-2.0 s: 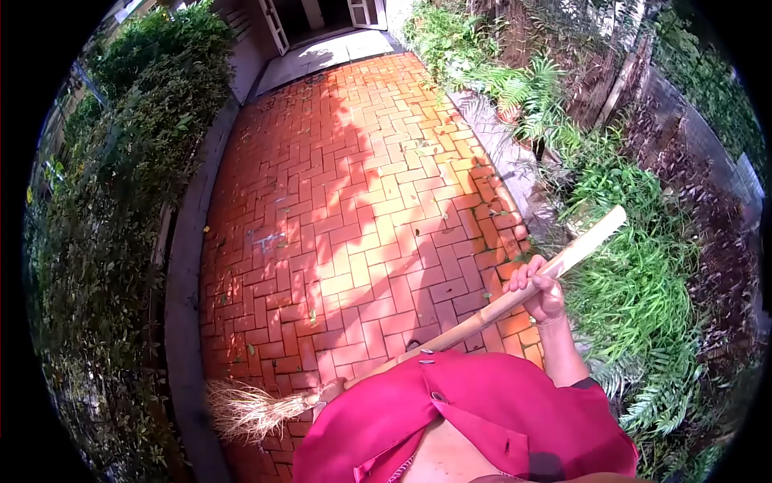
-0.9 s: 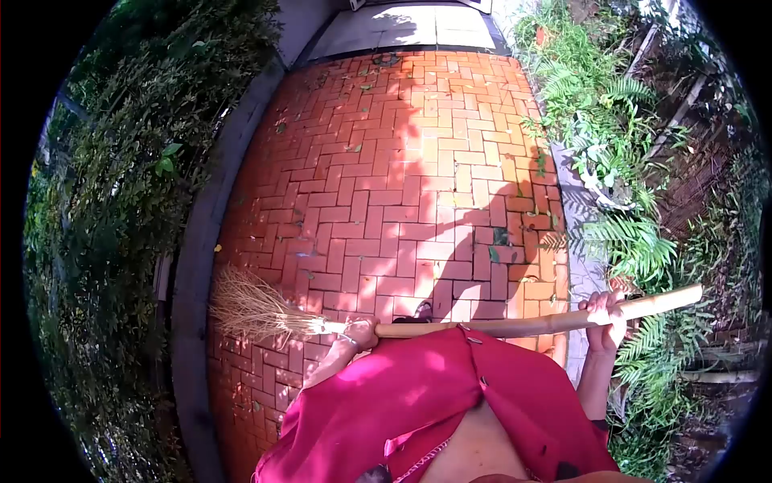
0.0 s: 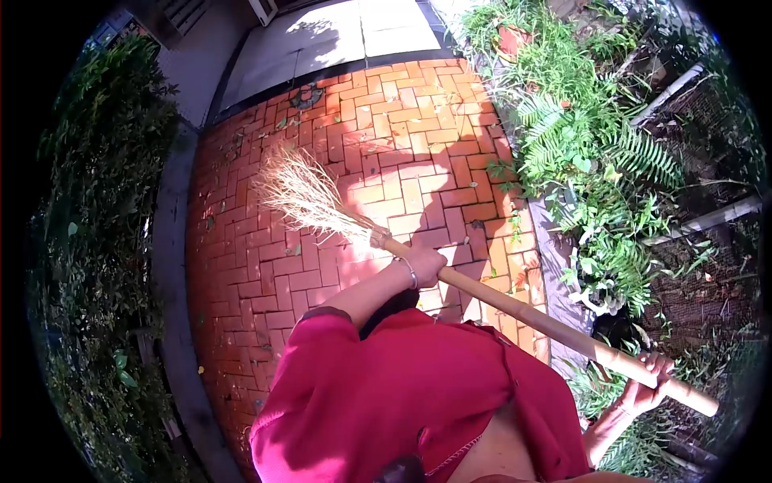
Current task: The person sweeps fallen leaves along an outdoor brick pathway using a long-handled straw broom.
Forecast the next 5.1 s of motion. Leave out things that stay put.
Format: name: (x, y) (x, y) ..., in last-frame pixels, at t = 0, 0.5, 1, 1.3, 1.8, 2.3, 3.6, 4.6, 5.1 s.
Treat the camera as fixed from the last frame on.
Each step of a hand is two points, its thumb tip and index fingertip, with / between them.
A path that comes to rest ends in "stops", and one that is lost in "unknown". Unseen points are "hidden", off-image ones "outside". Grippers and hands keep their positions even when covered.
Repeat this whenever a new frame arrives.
long bamboo-handled straw broom: (464, 284) (498, 136) (491, 168) (503, 130) (449, 132) (363, 84) (304, 32) (247, 49) (228, 106)
left hand: (436, 277)/(434, 272) (487, 154)/(490, 152) (484, 180)/(486, 180) (499, 151)/(498, 147) (441, 146)/(444, 145) (368, 103)/(370, 101) (303, 45)/(305, 41) (256, 61)/(256, 58) (228, 152)/(227, 154)
right hand: (666, 383)/(666, 370) (652, 213)/(652, 223) (708, 209)/(701, 215) (700, 126)/(698, 136) (646, 124)/(642, 130) outside outside outside (246, 43)/(247, 42)

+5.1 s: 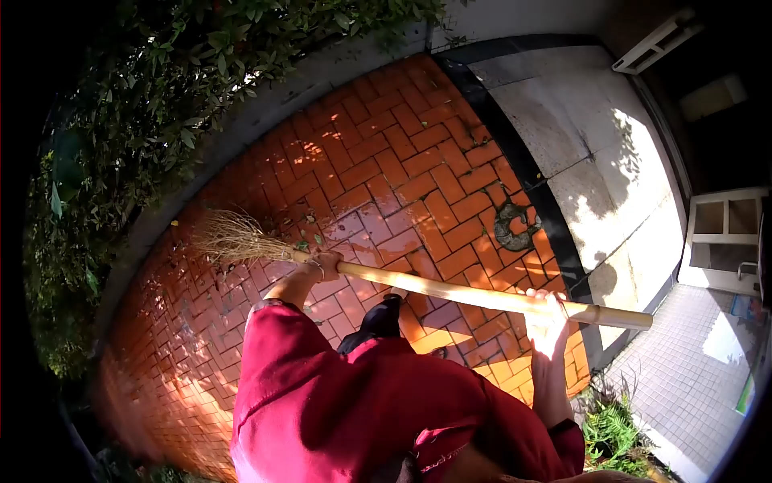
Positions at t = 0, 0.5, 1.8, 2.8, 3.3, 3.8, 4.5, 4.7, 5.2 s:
long bamboo-handled straw broom: (404, 281) (542, 288) (379, 452) (222, 413) (216, 433) outside (228, 437) (181, 389) (152, 364)
left hand: (344, 276)/(344, 270) (544, 310)/(553, 304) (385, 444)/(388, 440) (240, 401)/(239, 397) (221, 419)/(220, 416) outside (236, 423)/(236, 422) (207, 361)/(208, 357) (162, 353)/(160, 346)
right hand: (558, 299)/(561, 295) outside/(676, 482) outside outside outside unknown

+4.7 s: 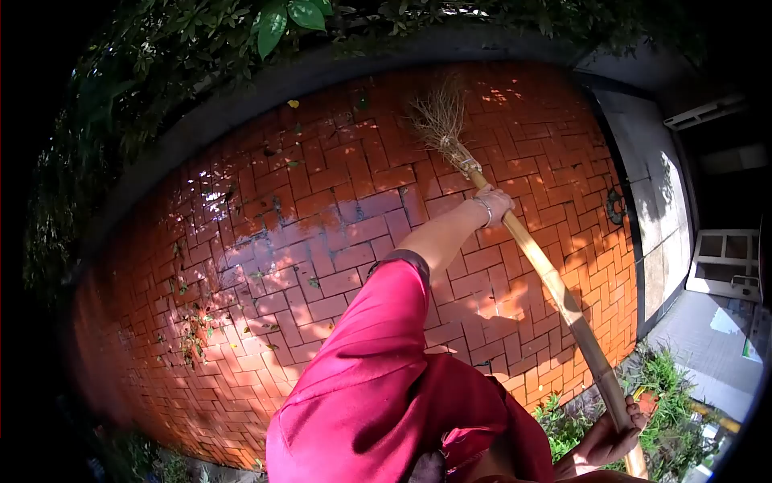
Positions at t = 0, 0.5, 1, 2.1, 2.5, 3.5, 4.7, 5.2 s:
long bamboo-handled straw broom: (525, 242) (339, 227) (431, 300) (270, 418) (218, 395) (189, 252) (136, 273) (109, 288)
left hand: (499, 226)/(504, 220) (293, 236)/(290, 224) (430, 304)/(435, 297) (278, 402)/(279, 399) (226, 387)/(228, 382) (189, 290)/(191, 285) (153, 272)/(152, 266) (125, 292)/(124, 287)
right hand: (642, 435)/(638, 422) (510, 239)/(501, 238) (703, 430)/(693, 430) outside outside outside unknown

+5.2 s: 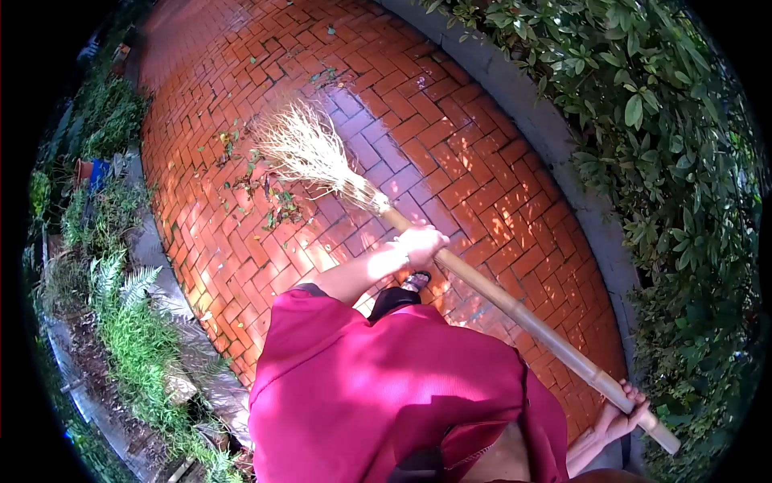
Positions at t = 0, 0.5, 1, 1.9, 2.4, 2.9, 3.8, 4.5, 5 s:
long bamboo-handled straw broom: (456, 263) (486, 239) (444, 271) outside outside (556, 470) outside outside outside
left hand: (434, 257)/(441, 251) (458, 238)/(462, 232) (433, 264)/(395, 250) outside unknown
right hand: (650, 404)/(639, 405) (728, 293)/(719, 299) (669, 169)/(664, 151) (422, 426)/(412, 430) unknown

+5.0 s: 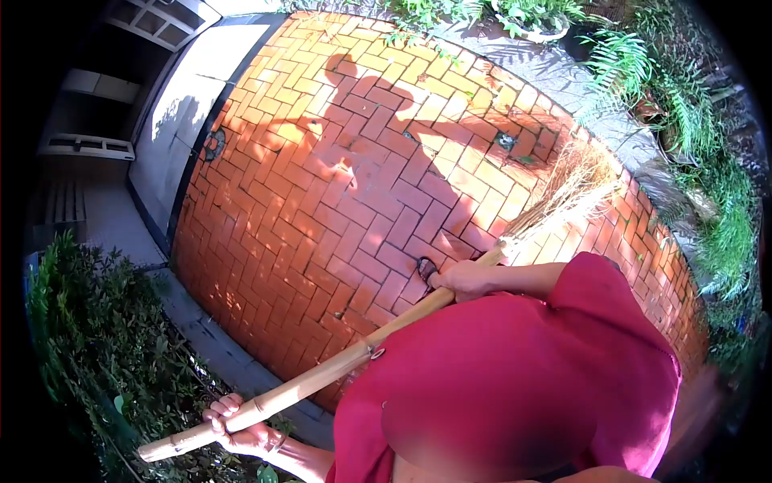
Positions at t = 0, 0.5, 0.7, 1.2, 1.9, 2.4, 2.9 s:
long bamboo-handled straw broom: (410, 316) (342, 158) (395, 142) (418, 233) (347, 220) (450, 254) (588, 240)
left hand: (212, 422)/(218, 423) (252, 459)/(261, 448) (223, 333)/(218, 328) (229, 294)/(241, 287) (169, 435)/(179, 431) (253, 315)/(263, 307) outside/(519, 460)
right hand: (436, 301)/(432, 291) (337, 185)/(331, 183) (386, 166)/(384, 161) (484, 221)/(483, 213) (360, 237)/(353, 232) (494, 251)/(489, 238) (545, 252)/(545, 244)

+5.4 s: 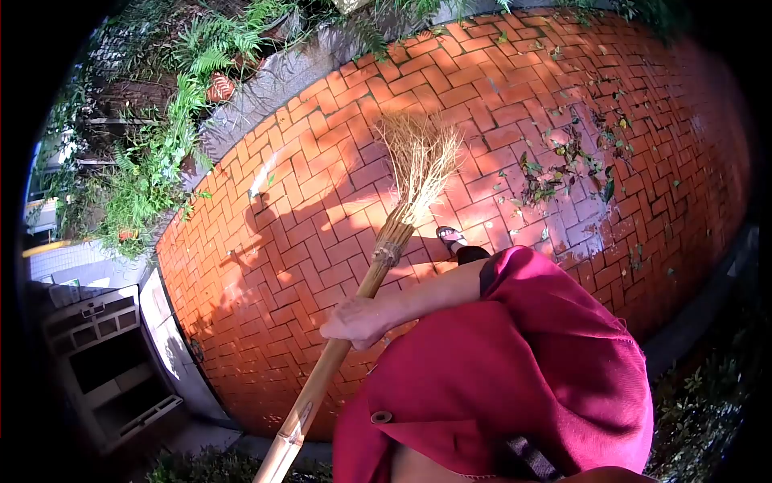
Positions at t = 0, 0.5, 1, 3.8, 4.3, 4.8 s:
long bamboo-handled straw broom: hidden (431, 362) (505, 410) hidden (512, 28) hidden

